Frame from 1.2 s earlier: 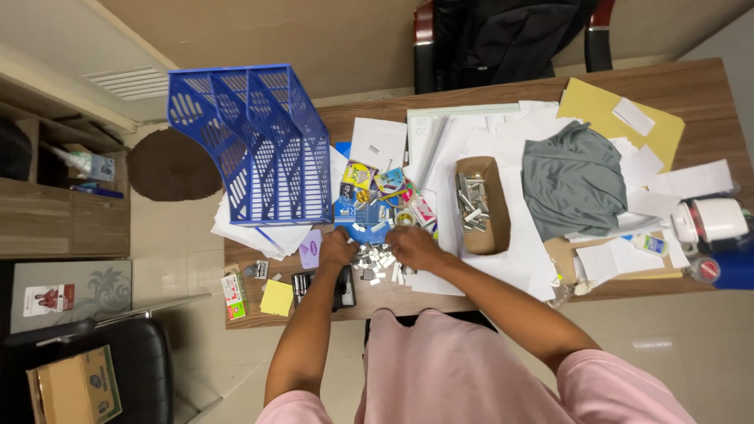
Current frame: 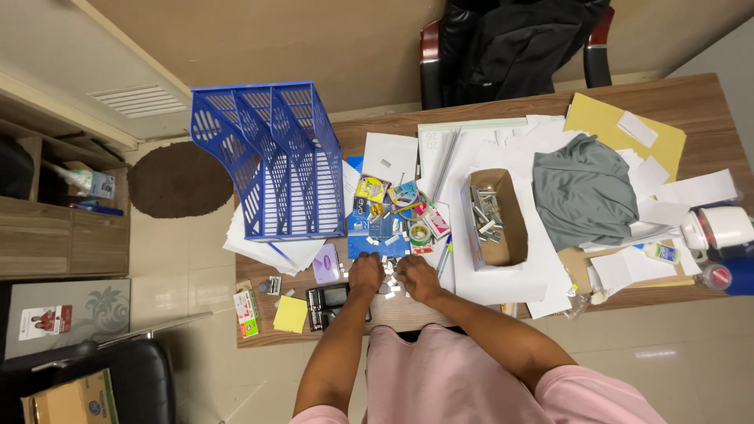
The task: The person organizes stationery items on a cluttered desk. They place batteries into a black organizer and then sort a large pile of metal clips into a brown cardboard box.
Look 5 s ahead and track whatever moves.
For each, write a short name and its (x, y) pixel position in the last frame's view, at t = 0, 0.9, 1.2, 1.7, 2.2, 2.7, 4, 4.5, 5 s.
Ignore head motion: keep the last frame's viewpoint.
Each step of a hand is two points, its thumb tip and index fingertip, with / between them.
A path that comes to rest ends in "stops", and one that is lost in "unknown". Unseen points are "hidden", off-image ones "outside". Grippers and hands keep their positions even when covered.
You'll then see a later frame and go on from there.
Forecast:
handful of small metal clips: (388, 267) (382, 261) (375, 261) (363, 261) (354, 260) (357, 262) (400, 237) (489, 216) (498, 212)
left hand: (381, 265)/(376, 260) (382, 263)/(379, 257) (377, 251)/(376, 248) (360, 248)/(363, 250) (345, 243)/(350, 246) (348, 248)/(351, 250) (394, 223)/(395, 224) (478, 202)/(482, 202) (479, 195)/(483, 200)
right hand: (397, 275)/(399, 269) (404, 272)/(402, 266) (405, 274)/(400, 267) (402, 274)/(398, 269) (416, 292)/(394, 280) (404, 280)/(390, 274) (415, 238)/(414, 231) (494, 206)/(492, 199) (506, 214)/(495, 199)

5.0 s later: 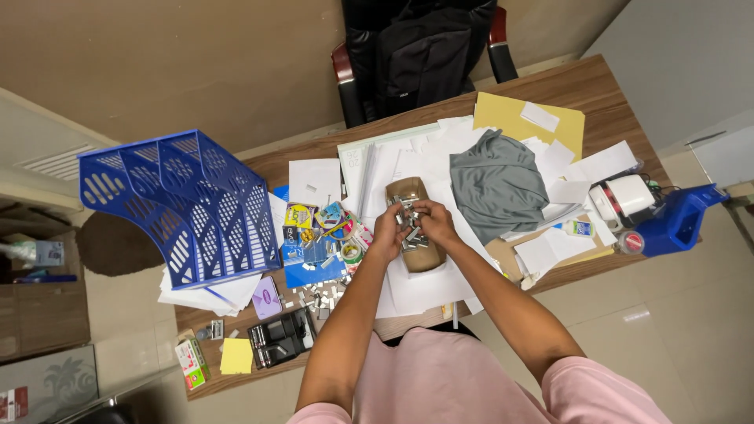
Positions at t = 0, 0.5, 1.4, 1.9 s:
left hand: (398, 203)/(404, 207) (354, 205)/(355, 203) (313, 280)/(307, 270) (329, 314)/(319, 290)
right hand: (424, 218)/(414, 205) (412, 212)/(409, 205) (369, 240)/(371, 228) (345, 315)/(331, 296)

